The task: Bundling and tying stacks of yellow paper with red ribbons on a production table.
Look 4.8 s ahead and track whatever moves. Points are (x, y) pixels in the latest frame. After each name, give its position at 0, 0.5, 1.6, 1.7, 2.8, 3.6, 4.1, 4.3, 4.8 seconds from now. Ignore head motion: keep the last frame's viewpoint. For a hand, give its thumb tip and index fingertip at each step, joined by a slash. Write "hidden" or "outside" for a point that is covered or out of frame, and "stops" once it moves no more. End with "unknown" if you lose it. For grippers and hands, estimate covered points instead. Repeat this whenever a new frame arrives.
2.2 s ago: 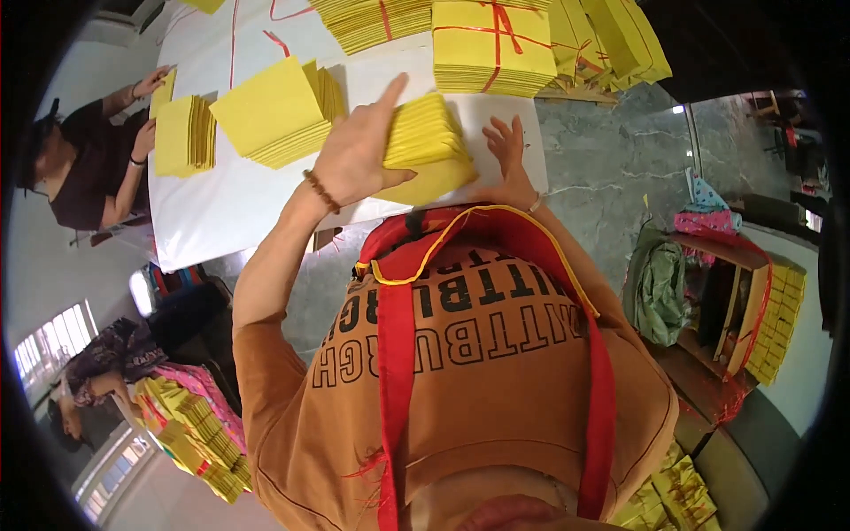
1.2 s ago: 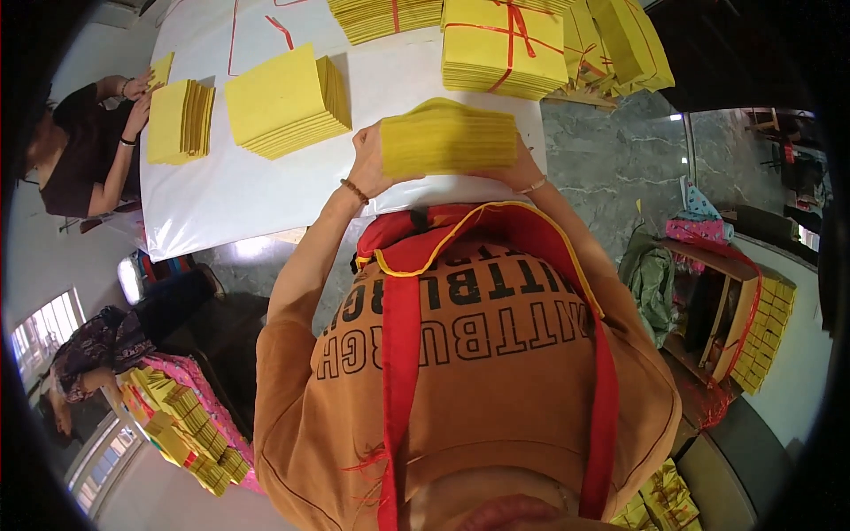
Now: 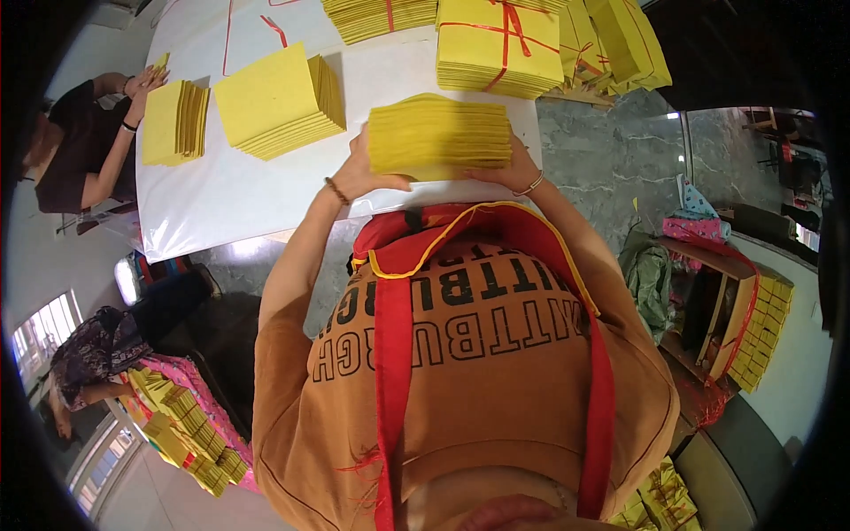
stack of yellow paper: (440, 137) (441, 144) (429, 139) (428, 137) (435, 128) (446, 128) (428, 126) (431, 125) (362, 83)
left hand: (405, 186)/(394, 119) (417, 200)/(424, 100) (415, 175)/(414, 146) (413, 174)/(411, 145) (426, 175)/(415, 136) (436, 185)/(453, 79) (415, 151)/(417, 86) (404, 141)/(387, 82) (298, 76)/(303, 59)
right hand: (468, 174)/(476, 127) (463, 171)/(464, 119) (437, 175)/(454, 102) (437, 174)/(454, 101) (445, 171)/(461, 101) (439, 168)/(457, 97) (436, 168)/(457, 94) (465, 167)/(503, 86) (432, 65)/(413, 36)

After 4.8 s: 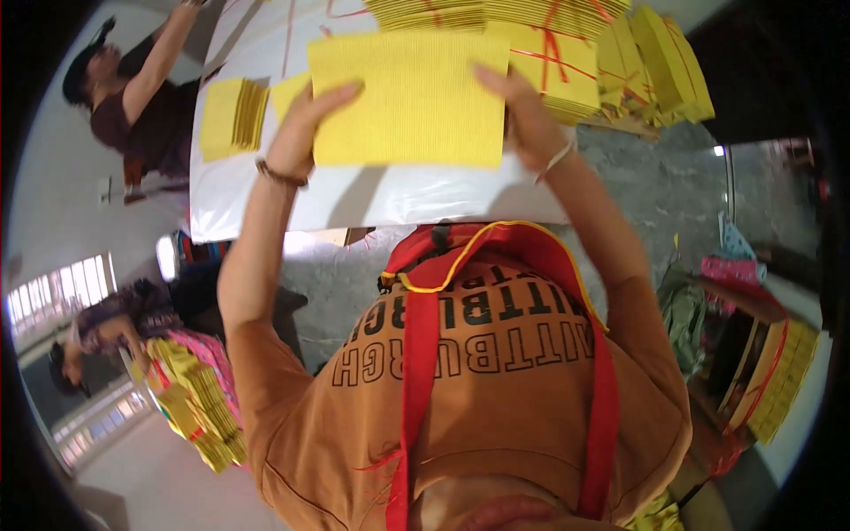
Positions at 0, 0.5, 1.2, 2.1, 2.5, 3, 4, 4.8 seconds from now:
stack of yellow paper: (409, 100) (299, 95) (328, 104) stops
left hand: (351, 89)/(357, 74) (266, 75)/(293, 83) (298, 76)/(321, 87) (303, 89)/(314, 98) (290, 237)/(290, 235) (415, 155)/(425, 153) (417, 180)/(432, 179) (173, 142)/(174, 134)
right hand: (469, 87)/(456, 59) (333, 38)/(337, 55) (351, 47)/(350, 68) (352, 74)/(343, 64) (355, 60)/(346, 56) (355, 70)/(345, 66) (354, 79)/(345, 76) (335, 70)/(322, 77)

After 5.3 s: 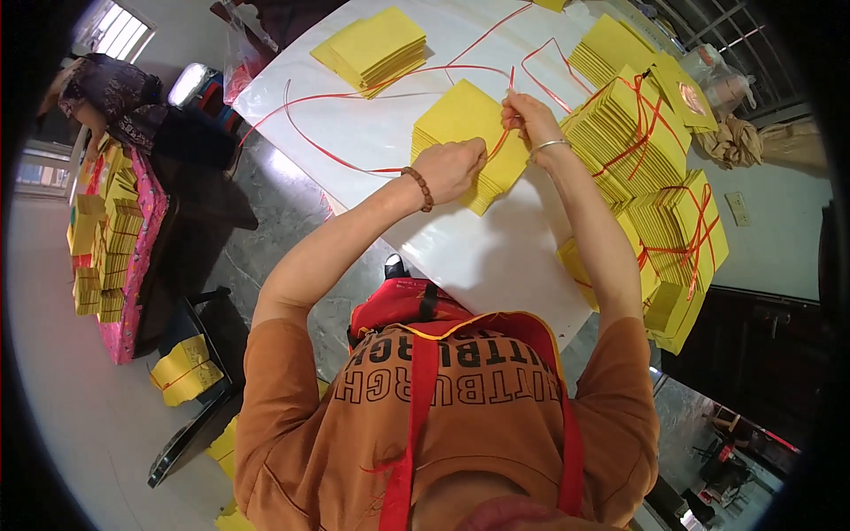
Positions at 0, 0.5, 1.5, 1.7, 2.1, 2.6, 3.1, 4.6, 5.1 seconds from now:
stack of yellow paper: (470, 139) (470, 139) (471, 148) (466, 149) (458, 158) (465, 179) (482, 198) (460, 238) (459, 259)
red ribbon: (497, 149) (484, 121) (475, 154) (473, 155) (470, 160) (474, 189) (452, 258) (437, 205) (446, 226)
left hand: (481, 160)/(472, 160) (463, 148)/(461, 152) (440, 193)/(440, 195) (441, 194)/(441, 196) (432, 182)/(429, 180) (425, 188)/(427, 159) (427, 197)/(432, 155) (379, 199)/(402, 192) (500, 213)/(543, 200)
right hand: (507, 92)/(503, 103) (537, 65)/(525, 71) (494, 123)/(484, 126) (490, 124)/(481, 128) (479, 149)/(472, 149) (478, 165)/(468, 163) (490, 158)/(475, 153) (459, 222)/(460, 221) (463, 227)/(460, 232)

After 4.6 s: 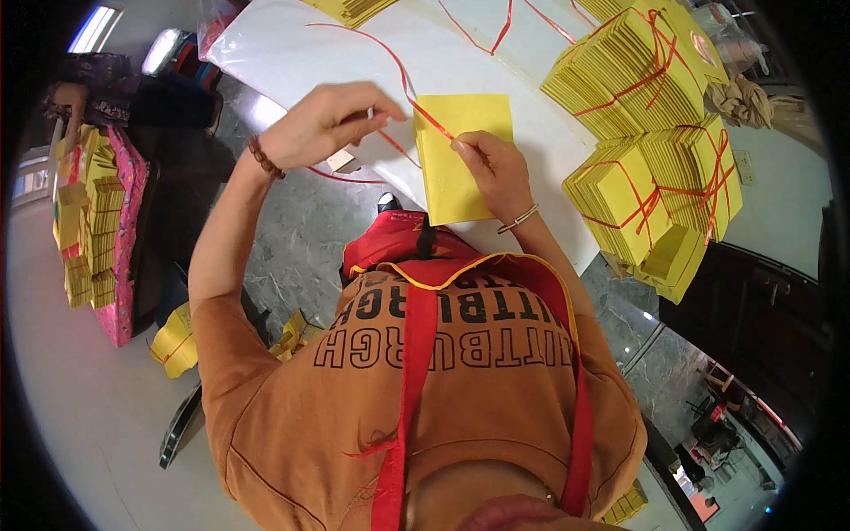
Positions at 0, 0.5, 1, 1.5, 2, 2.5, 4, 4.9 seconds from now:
stack of yellow paper: (465, 157) (465, 179) (465, 179) (465, 179) (465, 179) (471, 186) (464, 154) (452, 105)
red ribbon: (436, 126) (446, 150) (454, 144) (460, 151) (466, 147) (463, 143) (475, 134) (460, 98)
left hand: (369, 120)/(396, 111) (508, 135)/(555, 124) (430, 141)/(437, 135) (416, 181)/(426, 172) (463, 206)/(470, 187) (468, 236)/(478, 218) (470, 213)/(469, 203) (368, 124)/(372, 114)
right hand: (460, 146)/(460, 146) (464, 152)/(460, 158) (464, 142)/(459, 139) (473, 136)/(476, 131) (466, 131)/(476, 127) (458, 120)/(465, 115) (460, 87)/(451, 92) (532, 80)/(517, 88)

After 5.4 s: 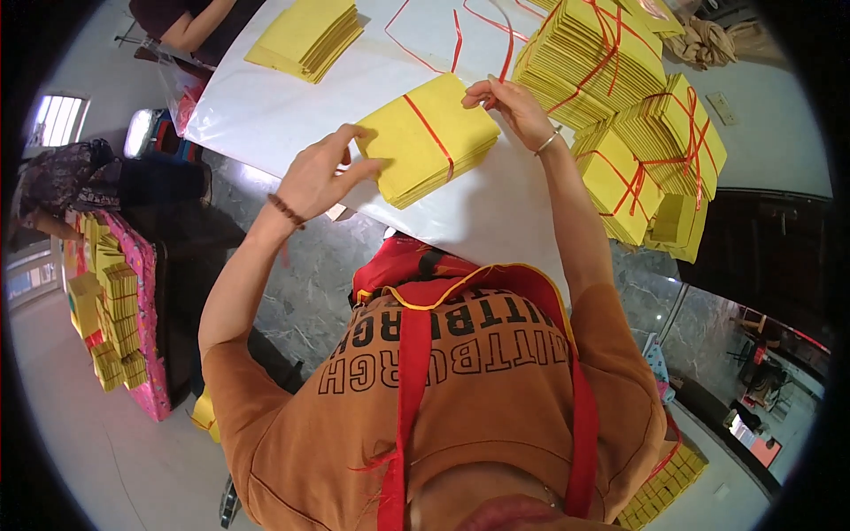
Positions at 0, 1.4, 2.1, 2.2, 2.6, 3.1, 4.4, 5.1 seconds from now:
red ribbon: (429, 130) (417, 118) (414, 111) (417, 111) (420, 114) (419, 108) (423, 118) (425, 119)
left hand: (369, 161)/(362, 136) (379, 98)/(414, 88) (434, 54)/(437, 48) (420, 69)/(416, 71) (409, 111)/(407, 123) (415, 98)/(427, 94) (391, 110)/(380, 111) (392, 111)/(381, 110)
right hand: (491, 80)/(467, 95) (425, 87)/(418, 104) (420, 101)/(433, 127) (419, 102)/(433, 127) (425, 97)/(415, 106) (438, 104)/(436, 104) (449, 122)/(467, 127) (433, 121)/(438, 122)

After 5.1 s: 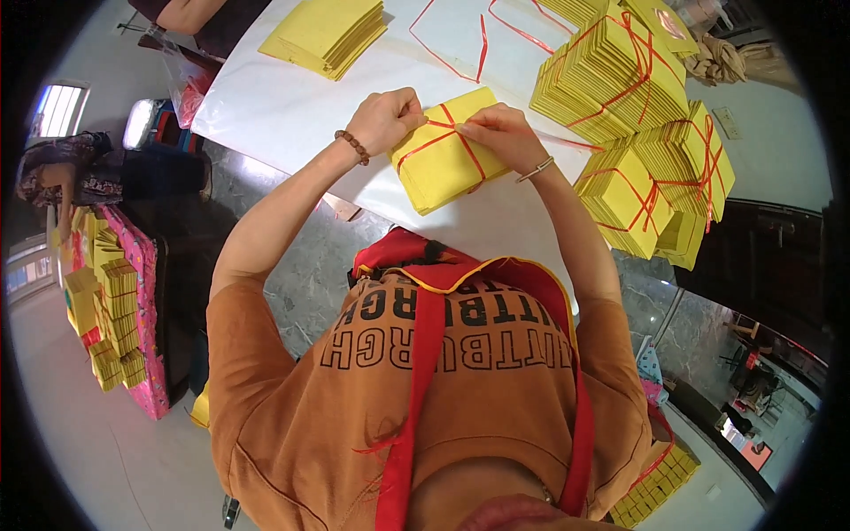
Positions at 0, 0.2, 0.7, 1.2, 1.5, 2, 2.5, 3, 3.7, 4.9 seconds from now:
stack of yellow paper: (450, 151) (450, 151) (450, 151) (450, 151) (450, 151) (450, 151) (450, 151) (450, 151) (450, 151) (468, 153)
left hand: (423, 118)/(411, 116) (453, 114)/(456, 101) (452, 111)/(459, 106) (454, 126)/(455, 127) (454, 129)/(458, 128) (454, 115)/(456, 116) (456, 104)/(459, 103) (458, 109)/(463, 105) (455, 102)/(459, 103) (417, 114)/(452, 123)
right hand: (464, 131)/(467, 132) (461, 134)/(465, 129) (464, 125)/(466, 126) (469, 131)/(472, 130) (470, 132)/(473, 130) (472, 115)/(471, 110) (473, 118)/(471, 113) (474, 121)/(473, 114) (466, 124)/(470, 117) (525, 151)/(500, 136)

